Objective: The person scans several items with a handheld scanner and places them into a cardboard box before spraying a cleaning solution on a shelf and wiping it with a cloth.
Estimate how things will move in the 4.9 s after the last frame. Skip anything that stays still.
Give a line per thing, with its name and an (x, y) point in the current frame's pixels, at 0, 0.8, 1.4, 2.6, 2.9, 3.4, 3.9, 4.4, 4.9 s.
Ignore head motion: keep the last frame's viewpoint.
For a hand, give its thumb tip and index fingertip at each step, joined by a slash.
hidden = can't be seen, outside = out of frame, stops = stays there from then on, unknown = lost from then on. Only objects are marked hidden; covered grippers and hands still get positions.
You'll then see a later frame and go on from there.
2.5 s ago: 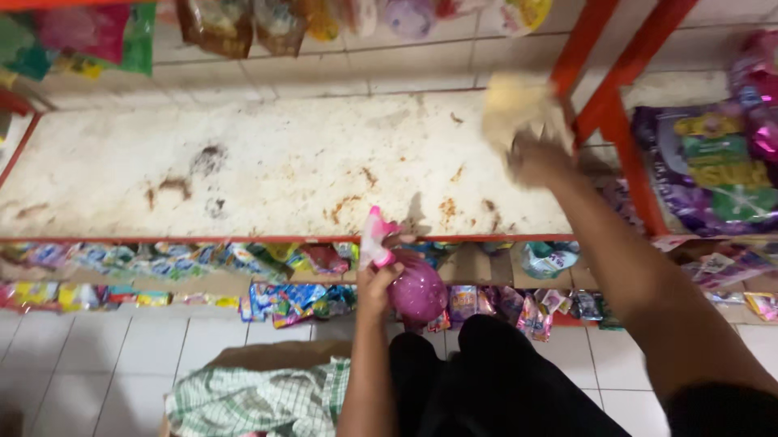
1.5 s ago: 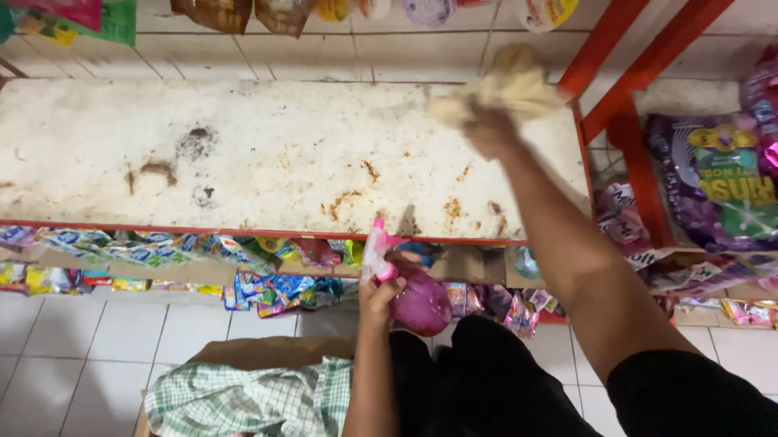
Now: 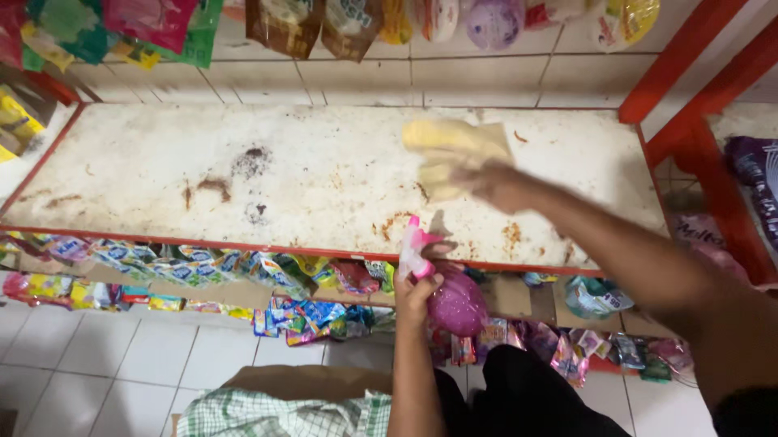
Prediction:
yellow cleaning cloth: (457, 153) (430, 165) (455, 131) (437, 127) (416, 172) (478, 173) (491, 195) (515, 239) (471, 234)
pink spray bottle: (447, 289) (408, 265) (400, 267) (404, 272) (394, 275) (398, 271) (407, 278) (452, 319) (408, 331)
left hand: (438, 276)/(437, 243) (408, 242)/(405, 217) (404, 245)/(402, 219) (405, 248)/(410, 228) (393, 246)/(400, 232) (388, 248)/(397, 230) (405, 259)/(404, 235) (454, 301)/(452, 276) (406, 309)/(388, 276)
right hand: (458, 178)/(443, 156) (439, 207)/(424, 196) (440, 161)/(439, 143) (436, 169)/(424, 156) (415, 208)/(400, 196) (477, 208)/(464, 172) (495, 242)/(488, 229) (516, 284)/(504, 253) (468, 264)/(463, 254)

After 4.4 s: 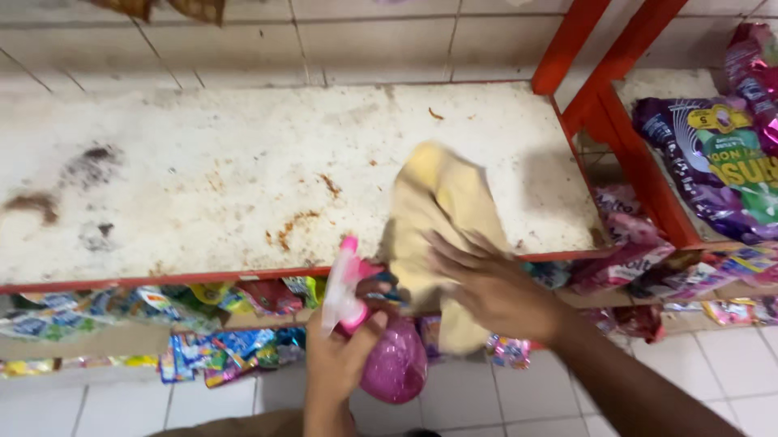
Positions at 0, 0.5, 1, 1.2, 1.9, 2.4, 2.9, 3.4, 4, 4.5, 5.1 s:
yellow cleaning cloth: (445, 231) (394, 231) (388, 194) (312, 179) (260, 167) (203, 149) (155, 172) (86, 186) (184, 148) (306, 103) (494, 115)
pink spray bottle: (381, 340) (348, 350) (295, 357) (288, 371) (256, 374) (253, 341) (241, 331) (230, 339) (187, 398) (306, 339) outside
left hand: (380, 317)/(376, 285) (320, 338)/(294, 298) (240, 347)/(227, 319) (222, 352)/(212, 331) (160, 366)/(134, 316) (166, 332)/(144, 297) (150, 321)/(94, 286) (136, 328)/(122, 294) (90, 386)/(91, 361) (227, 313)/(194, 266) (272, 427)/(255, 387)
right hand: (452, 284)/(434, 249) (395, 267)/(389, 256) (406, 223)/(398, 206) (320, 231)/(310, 205) (253, 189)/(237, 156) (198, 187)/(187, 154) (172, 230)/(174, 216) (125, 260)/(103, 237) (181, 168)/(174, 143) (288, 141)/(291, 132) (489, 149)/(508, 123)

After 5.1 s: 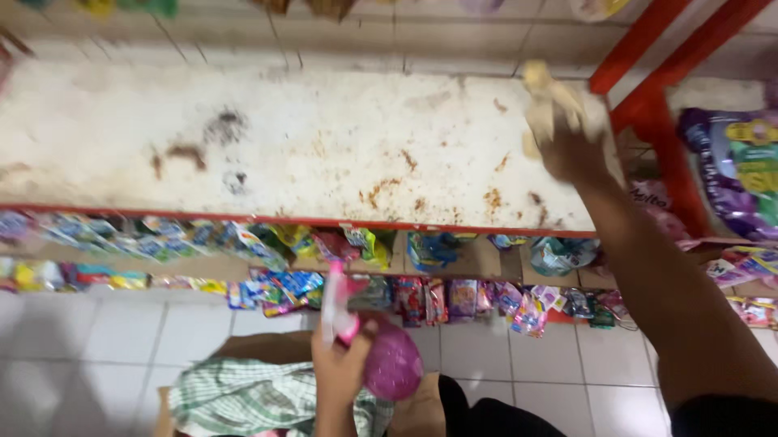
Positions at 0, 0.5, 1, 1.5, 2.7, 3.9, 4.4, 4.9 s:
yellow cleaning cloth: (552, 107) (651, 264) (670, 369) (685, 217) (576, 188) (576, 188) hidden hidden
pink spray bottle: (379, 347) (372, 424) (509, 406) (575, 285) (517, 336) (497, 170) hidden hidden
open cardboard box: (292, 395) (292, 395) (292, 395) (292, 395) (292, 395) outside (301, 434) outside
green and white checked cloth: (261, 396) (261, 396) (261, 396) (261, 396) (261, 396) (261, 396) (261, 396) (315, 403)
left hand: (370, 325)/(356, 299) (371, 404)/(368, 381) (556, 393)/(532, 350) (665, 278)/(652, 263) (600, 415)/(543, 350) outside outside outside
right hand: (542, 137)/(563, 115) (711, 269)/(665, 244) (756, 340)/(698, 313) (694, 239)/(686, 212) outside/(528, 382) (413, 409)/(437, 359) (383, 419)/(406, 386) outside

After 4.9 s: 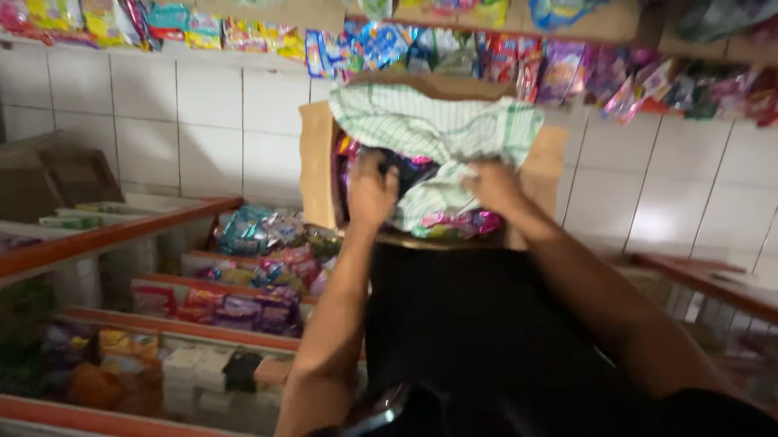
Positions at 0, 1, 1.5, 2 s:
open cardboard box: (425, 168) (427, 156) (421, 124) (415, 128)
green and white checked cloth: (444, 140) (469, 122) (461, 95) (559, 128)
black handheld scanner: (401, 168) (399, 147) (399, 147) (402, 139)
left hand: (394, 177)/(378, 161) (336, 162)/(332, 153) (332, 133)/(324, 122) (379, 131)/(376, 101)
right hand: (461, 187)/(467, 170) (510, 168)/(516, 157) (506, 132)/(520, 125) (638, 125)/(627, 108)

